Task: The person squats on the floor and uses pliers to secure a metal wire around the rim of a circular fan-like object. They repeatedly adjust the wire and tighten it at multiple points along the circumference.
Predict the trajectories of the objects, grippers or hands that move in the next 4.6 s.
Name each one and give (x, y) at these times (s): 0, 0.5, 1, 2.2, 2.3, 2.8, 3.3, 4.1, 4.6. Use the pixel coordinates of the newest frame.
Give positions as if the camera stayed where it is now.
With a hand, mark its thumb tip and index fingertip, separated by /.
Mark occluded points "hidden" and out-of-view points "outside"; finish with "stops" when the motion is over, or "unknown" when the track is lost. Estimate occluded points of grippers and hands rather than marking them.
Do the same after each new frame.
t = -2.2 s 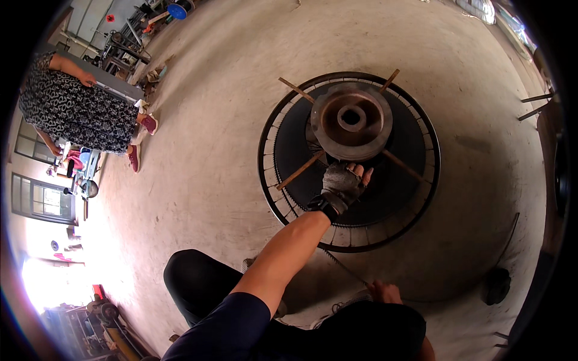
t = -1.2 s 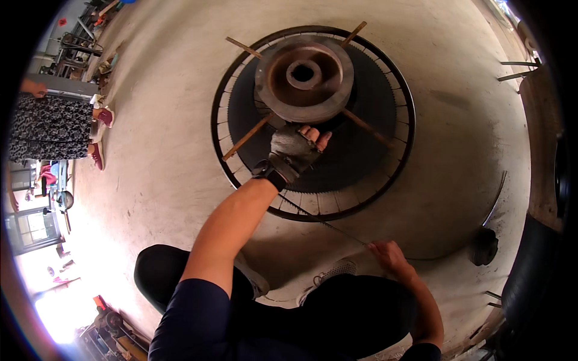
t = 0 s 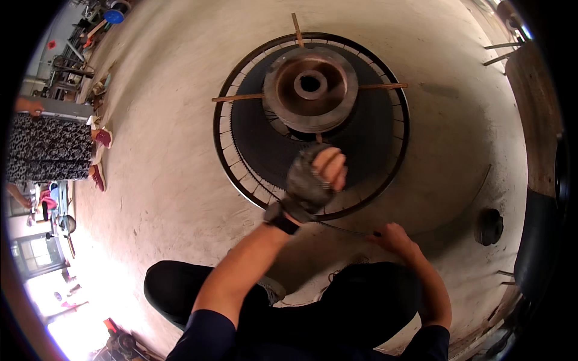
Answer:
thin toothed metal strip: (359, 234) (369, 225) (382, 214) (339, 250) (339, 252) (343, 244) (339, 246) (342, 241) (345, 249)
left hand: (342, 165)/(344, 153) (369, 159)/(356, 125) (367, 162)/(356, 124) (287, 181)/(303, 154) (282, 175)/(295, 153) (361, 158)/(352, 134) (362, 135)/(347, 118) (360, 144)/(349, 123) (360, 143)/(349, 122)
right hand: (370, 239)/(379, 237) (379, 229)/(392, 227) (390, 218)/(403, 218) (356, 257)/(360, 255) (352, 258)/(356, 256) (349, 249)/(357, 247) (346, 249)/(357, 250) (351, 248)/(357, 250) (356, 256)/(359, 259)

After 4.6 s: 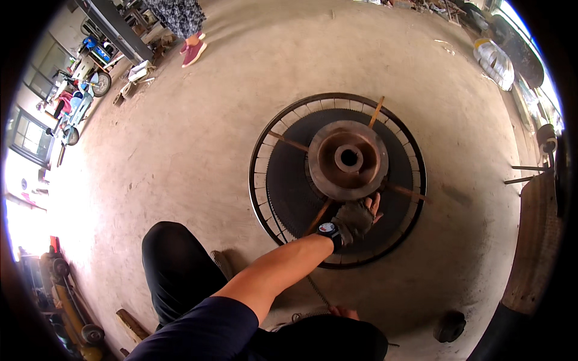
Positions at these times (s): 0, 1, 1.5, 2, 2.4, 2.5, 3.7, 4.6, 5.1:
thin toothed metal strip: (323, 299) (326, 268) (334, 273) (342, 261) (345, 274) (340, 279) (334, 274) (329, 262) (332, 259)
left hand: (380, 214)/(379, 192) (360, 222)/(366, 199) (356, 216)/(355, 199) (357, 211)/(352, 200) (350, 213)/(344, 204) (345, 212)/(341, 203) (348, 205)/(337, 207) (332, 208)/(326, 203) (332, 207)/(327, 202)
right hand: (332, 308)/(332, 312) (328, 273)/(338, 279) (340, 281)/(351, 284) (348, 267)/(362, 270) (345, 278)/(357, 280) (342, 283)/(352, 284) (343, 282)/(351, 284) (339, 270)/(340, 270) (344, 269)/(345, 266)

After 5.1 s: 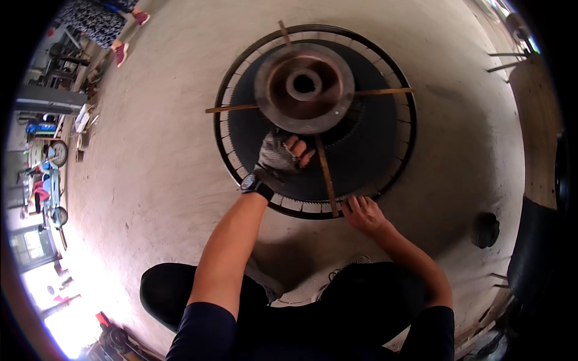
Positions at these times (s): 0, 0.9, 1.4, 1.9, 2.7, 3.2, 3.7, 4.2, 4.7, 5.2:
thin toothed metal strip: (334, 204) (338, 199) (355, 191) (353, 191) hidden hidden hidden hidden hidden hidden
long bent silver wire: hidden hidden hidden hidden hidden (405, 304) (405, 304) (405, 304) (405, 304) (383, 306)
short thin wire scrap: hidden hidden hidden hidden hidden hidden hidden (442, 300) (440, 282) (437, 284)
left hand: (309, 152)/(300, 148) (331, 201)/(339, 185) (331, 195)/(342, 182) (339, 195)/(352, 179) (347, 199)/(354, 186) (322, 198)/(335, 184) (306, 193)/(323, 178) stops
right hand: (351, 210)/(351, 206) (346, 202)/(349, 201) (369, 192)/(371, 192) (368, 188)/(371, 189) (333, 141)/(323, 120) (416, 266)/(416, 266) (388, 301)/(396, 297) (434, 298)/(430, 298) (429, 280)/(430, 279) (378, 312)/(377, 311)

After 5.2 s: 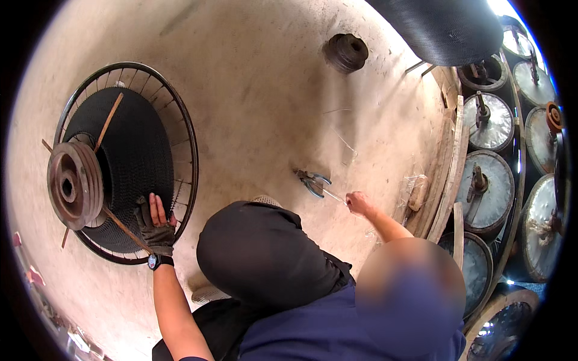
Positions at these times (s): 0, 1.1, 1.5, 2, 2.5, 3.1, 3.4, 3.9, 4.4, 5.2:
long bent silver wire: (340, 199) (289, 142) (290, 138) (284, 135) (279, 177) (190, 151) (93, 179) (94, 179) (111, 202) (115, 196)
left hand: (169, 213)/(157, 196) (171, 212)/(159, 196) (171, 216)/(159, 199) (172, 218)/(159, 200) (175, 217)/(163, 199) (172, 207)/(168, 191) (178, 205)/(171, 187) (177, 201)/(172, 184) (184, 203)/(175, 182) (182, 203)/(172, 185)
right hand: (347, 203)/(346, 203) (296, 130)/(297, 125) (297, 133)/(298, 129) (301, 135)/(296, 124) (288, 172)/(294, 183) (234, 148)/(236, 148) (153, 165)/(157, 162) (142, 173)/(145, 171) (153, 184)/(156, 179) (155, 179)/(157, 173)

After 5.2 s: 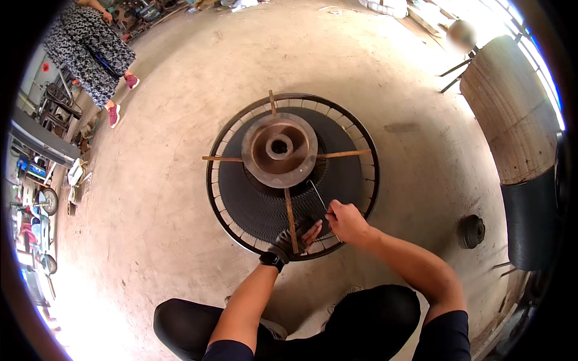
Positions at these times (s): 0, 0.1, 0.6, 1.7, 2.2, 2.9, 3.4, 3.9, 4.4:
long bent silver wire: (321, 199) (322, 196) (321, 188) (320, 188) (337, 173) (335, 178) (331, 186) (321, 180) (318, 184)
right hand: (330, 216)/(335, 214) (330, 214)/(334, 211) (333, 200)/(333, 204) (350, 199)/(348, 201) (363, 181)/(362, 181) (359, 205)/(351, 187) (356, 210)/(349, 195) (343, 197)/(343, 194) (336, 203)/(336, 198)

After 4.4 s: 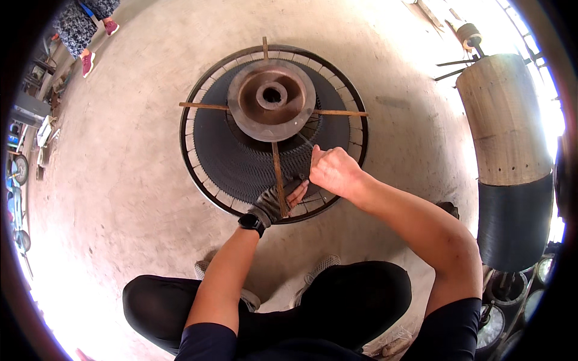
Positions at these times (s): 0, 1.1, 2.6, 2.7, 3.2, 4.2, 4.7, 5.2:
long bent silver wire: (307, 142) (319, 136) (318, 137) (315, 142) (305, 138) (300, 128) (305, 130) (309, 132)
right hand: (326, 164)/(325, 159) (334, 155)/(328, 141) (338, 149)/(339, 152) (337, 155)/(337, 157) (326, 149)/(328, 151) (318, 146)/(320, 146) (311, 140)/(308, 136) (314, 139)/(306, 133)

